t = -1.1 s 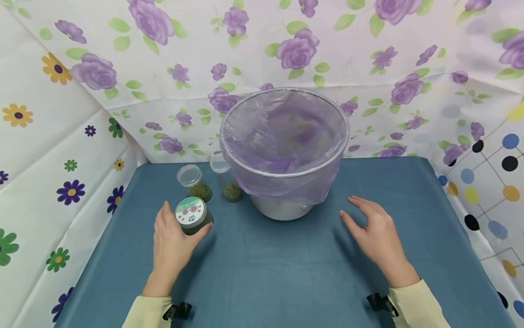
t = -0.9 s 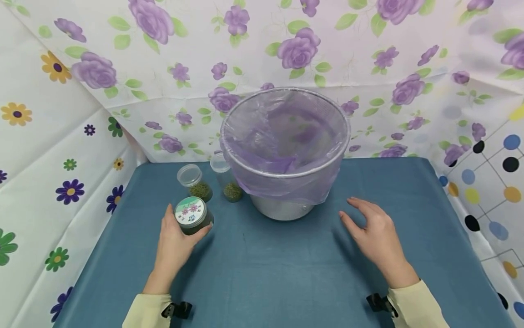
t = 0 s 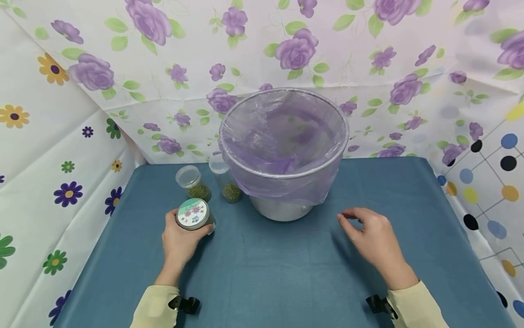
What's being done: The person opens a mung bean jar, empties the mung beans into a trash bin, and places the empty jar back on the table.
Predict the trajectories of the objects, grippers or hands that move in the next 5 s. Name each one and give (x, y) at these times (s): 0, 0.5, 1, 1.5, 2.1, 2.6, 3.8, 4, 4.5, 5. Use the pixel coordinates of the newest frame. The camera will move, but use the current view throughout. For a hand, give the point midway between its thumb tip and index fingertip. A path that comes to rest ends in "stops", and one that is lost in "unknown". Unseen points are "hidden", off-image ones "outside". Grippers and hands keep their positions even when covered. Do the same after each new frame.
wide clear mung bean jar: (197, 221) (231, 228) (268, 232) (287, 231) (292, 232) (291, 231) (293, 236) (293, 235) (292, 239) (294, 241)
jar lid with floral label: (192, 212) (233, 219) (281, 227) (302, 227) (307, 230) (310, 227) (311, 233) (310, 233) stops
left hand: (195, 215) (233, 220) (272, 228) (289, 227) (292, 229) (293, 228) (298, 235) stops
right hand: (333, 216) (332, 216) (325, 215) (304, 215) (296, 225) (295, 224) (299, 229) (299, 229) (298, 234) (297, 229)

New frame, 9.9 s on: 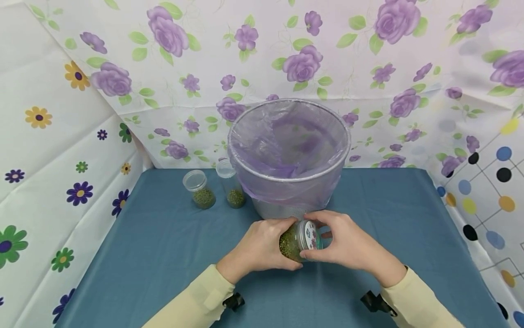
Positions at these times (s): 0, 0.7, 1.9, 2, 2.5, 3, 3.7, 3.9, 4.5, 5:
wide clear mung bean jar: (295, 241) (294, 242) (293, 240) (292, 240) (292, 239) (288, 238) stops
jar lid with floral label: (310, 238) (311, 237) (314, 235) (315, 234) (319, 232) (344, 216) (362, 201) (362, 199) (359, 201) (361, 211)
left hand: (297, 242) (297, 242) (292, 239) (292, 239) (289, 238) (285, 238) stops
right hand: (298, 232) (296, 232) (304, 232) (305, 232) (310, 230) (335, 210) (354, 196) (354, 194) (352, 196) (357, 206)

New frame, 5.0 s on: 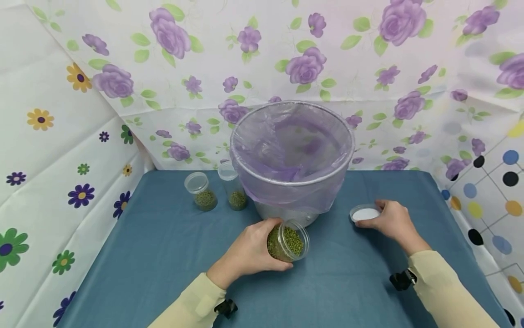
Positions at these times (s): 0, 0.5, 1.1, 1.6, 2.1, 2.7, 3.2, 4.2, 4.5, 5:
wide clear mung bean jar: (287, 241) (285, 242) (283, 242) (267, 237) (250, 224) (217, 177) (196, 128) (217, 121) (222, 123) (223, 125)
left hand: (285, 242) (283, 242) (281, 240) (267, 236) (252, 224) (219, 181) (201, 136) (216, 126) (220, 127) (222, 128)
right hand: (360, 209) (359, 217) (358, 218) (368, 168) (353, 132) (344, 142) stops

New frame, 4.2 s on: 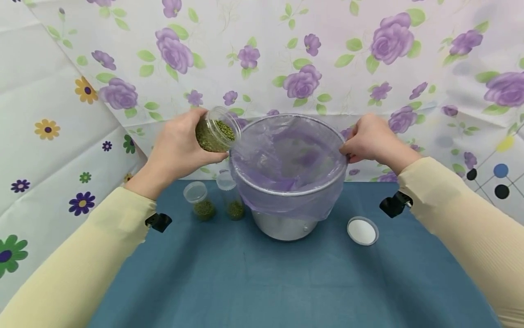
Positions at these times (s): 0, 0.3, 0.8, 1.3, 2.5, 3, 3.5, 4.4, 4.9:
wide clear mung bean jar: (217, 131) (222, 133) (223, 135) (224, 136) (228, 137) (228, 136) (227, 134) (230, 133) (231, 133)
left hand: (216, 136) (219, 138) (221, 138) (221, 139) (225, 139) (224, 140) (222, 136) (224, 135) (227, 135)

